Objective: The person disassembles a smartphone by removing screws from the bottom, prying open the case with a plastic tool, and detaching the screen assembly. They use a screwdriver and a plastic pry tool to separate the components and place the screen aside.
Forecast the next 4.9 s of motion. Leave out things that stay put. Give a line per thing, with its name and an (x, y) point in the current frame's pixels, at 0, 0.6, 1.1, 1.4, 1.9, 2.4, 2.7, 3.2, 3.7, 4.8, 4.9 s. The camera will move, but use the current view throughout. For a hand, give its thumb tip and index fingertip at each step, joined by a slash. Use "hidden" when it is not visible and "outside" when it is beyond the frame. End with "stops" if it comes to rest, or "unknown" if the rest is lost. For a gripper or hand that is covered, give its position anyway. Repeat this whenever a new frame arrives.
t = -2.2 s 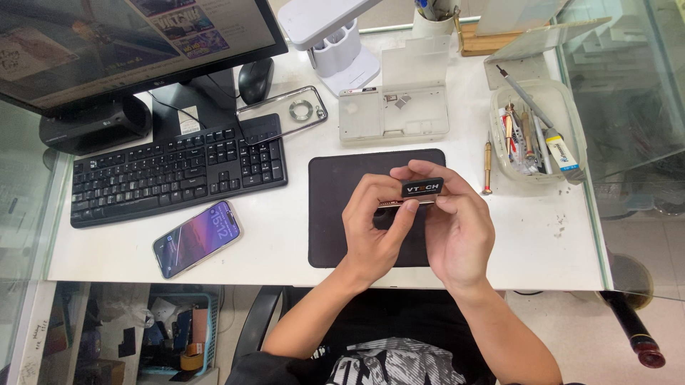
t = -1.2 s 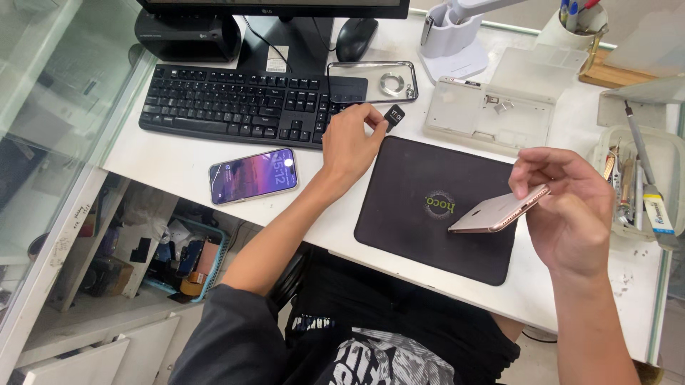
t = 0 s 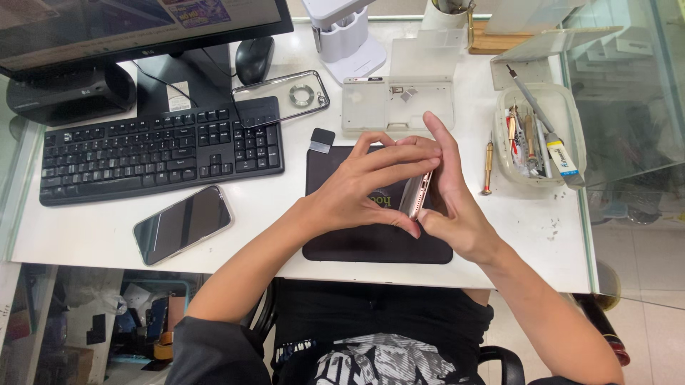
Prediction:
rose gold smartphone: (417, 192) (418, 197) (411, 197) (409, 196) (407, 197) (398, 201) (404, 198) (404, 208) (404, 221) (395, 178) (395, 175)
left hand: (411, 239)/(433, 165) (406, 233)/(429, 169) (409, 220)/(419, 160) (408, 223)/(421, 162) (405, 229)/(414, 165) (401, 233)/(409, 173) (402, 233)/(407, 168) (404, 245)/(409, 177) (403, 257)/(408, 191) (393, 197)/(393, 121) (392, 196)/(395, 119)
right hand: (427, 222)/(429, 115) (412, 224)/(419, 139) (392, 221)/(428, 151) (393, 223)/(416, 160) (399, 231)/(435, 160) (406, 221)/(414, 146) (407, 224)/(417, 149) (408, 237)/(419, 159) (413, 249)/(420, 175) (384, 222)/(400, 162) (383, 219)/(401, 160)

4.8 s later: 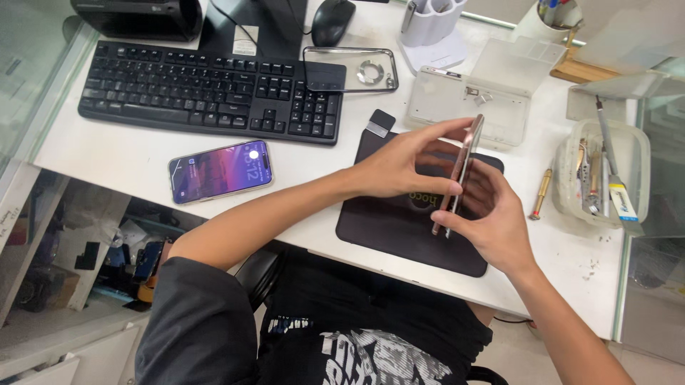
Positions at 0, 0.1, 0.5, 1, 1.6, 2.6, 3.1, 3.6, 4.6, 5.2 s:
rose gold smartphone: (458, 176) (459, 173) (458, 175) (459, 175) (458, 177) (454, 178) (454, 182) (460, 176) (458, 182) (448, 195)
left hand: (458, 195)/(473, 118) (455, 194)/(476, 116) (450, 199)/(478, 123) (450, 203)/(478, 125) (445, 207)/(473, 127) (441, 201)/(472, 127) (433, 193)/(464, 128) (442, 185)/(462, 123) (418, 170)/(445, 145) (440, 225)/(455, 144)
right hand: (434, 218)/(462, 162) (433, 215)/(463, 161) (430, 222)/(463, 163) (429, 224)/(464, 164) (431, 227)/(464, 168) (434, 227)/(463, 166) (459, 229)/(461, 178) (463, 215)/(465, 174) (491, 219)/(475, 176) (432, 243)/(466, 162)

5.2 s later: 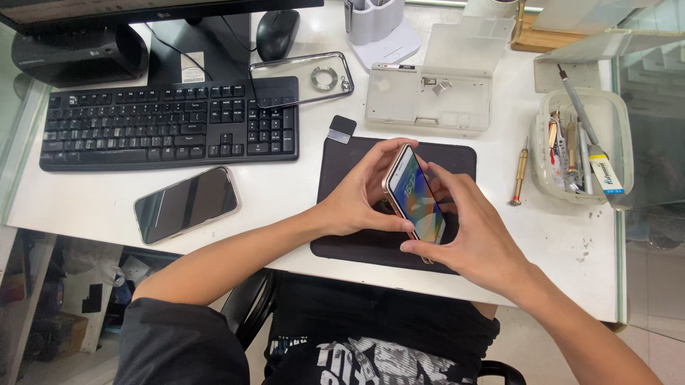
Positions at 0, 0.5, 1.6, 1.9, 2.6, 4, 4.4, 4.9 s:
rose gold smartphone: (414, 199) (413, 209) (417, 207) (415, 207) (414, 206) (430, 213) stops
long gray craft knife: (578, 105) (578, 105) (578, 105) (578, 105) (578, 105) (578, 105) (582, 99) (590, 84)
left hand: (409, 231)/(415, 144) (386, 241)/(390, 178) (384, 235)/(388, 176) (387, 237)/(386, 179) (391, 241)/(391, 176) (401, 244)/(421, 184) stops
right hand: (404, 250)/(429, 161) (429, 245)/(417, 170) (430, 240)/(420, 178) (429, 242)/(419, 178) (430, 231)/(425, 175) (440, 182)/(432, 163) (607, 126)/(606, 121) (589, 132)/(574, 118)

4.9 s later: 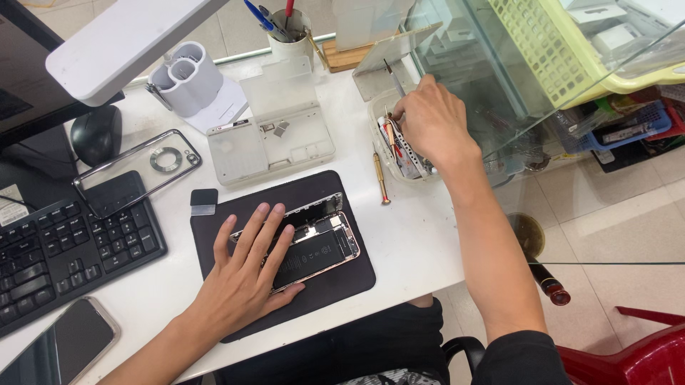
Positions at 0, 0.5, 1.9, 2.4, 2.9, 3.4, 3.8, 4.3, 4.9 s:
gold screwdriver with red cap: hidden hidden (416, 104) (431, 111) (444, 100) (418, 131) (359, 179) (358, 185) (358, 185)
long gray craft knife: (397, 83) (412, 95) stops
gold screwdriver in clear plastic sleeve: hidden hidden hidden hidden (420, 127) (420, 127) (420, 127) (434, 129) hidden
left hand: (303, 287)/(288, 226) (302, 288)/(287, 226) (303, 291)/(283, 225) (300, 299)/(281, 229) (299, 303)/(273, 232) (295, 318)/(261, 238) (301, 306)/(270, 235) stops
right hand: (412, 121)/(397, 115) (429, 156)/(435, 136) (411, 119)/(419, 107) (425, 115)/(433, 105) (441, 113)/(450, 88) (405, 129)/(418, 90) (360, 195)/(361, 158) (438, 140)/(439, 130) (437, 148)/(437, 140)

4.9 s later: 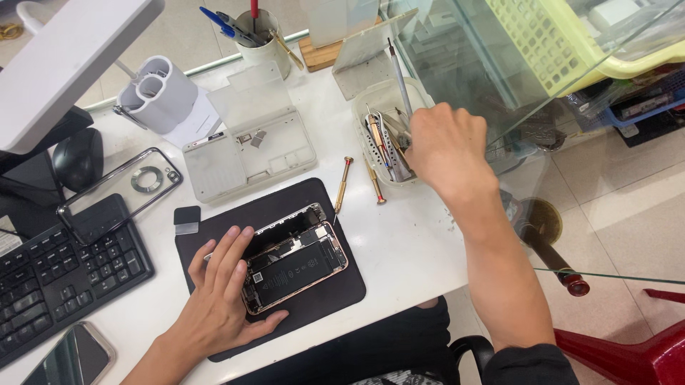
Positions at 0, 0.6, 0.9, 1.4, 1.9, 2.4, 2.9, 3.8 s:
rose gold smartphone: (291, 262) (289, 265) (283, 264) (281, 263) (279, 267) (277, 268) (276, 267) (268, 270)
brass precision screwdriver: hidden hidden hidden (427, 141) (302, 226) (297, 231) (291, 236) hidden
left hand: (286, 317)/(240, 261) (286, 319)/(243, 260) (288, 310)/(251, 250) (294, 307)/(258, 238) (293, 313)/(258, 237) (294, 314)/(256, 236) (294, 316)/(256, 236) (290, 307)/(238, 236)
right hand: (426, 147)/(425, 137) (419, 149)/(419, 143) (409, 163)/(421, 142) (450, 152)/(445, 152) (295, 236)/(288, 198) (297, 238)/(281, 208) (287, 248)/(277, 221) (293, 256)/(268, 228)

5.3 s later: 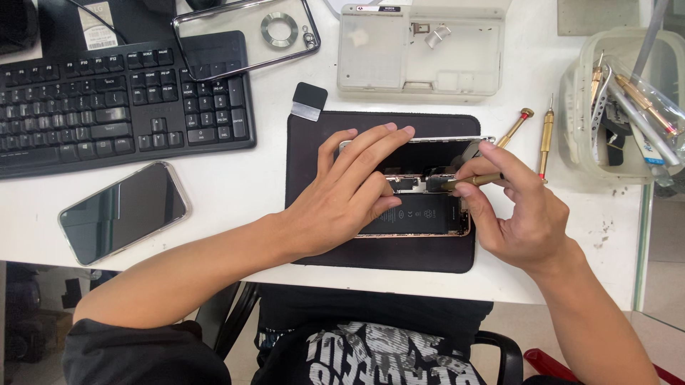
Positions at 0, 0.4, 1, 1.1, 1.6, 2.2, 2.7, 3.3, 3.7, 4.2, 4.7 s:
rose gold smartphone: (415, 194) (414, 193) (412, 194) (412, 194) (411, 195) stops
brass precision screwdriver: (477, 180) (498, 173) (460, 183) (461, 183) (459, 185) (444, 187) (431, 188) (441, 194) (476, 179) (452, 182) (452, 183)
right hand: (462, 181)/(485, 145) (490, 171)/(523, 137) (447, 184)/(464, 151) (448, 185)/(463, 153) (445, 189)/(458, 155) (429, 204)/(447, 191) (444, 203)/(417, 160) (439, 212)/(422, 144) (460, 195)/(469, 124) (436, 197)/(441, 137) (443, 190)/(443, 140)

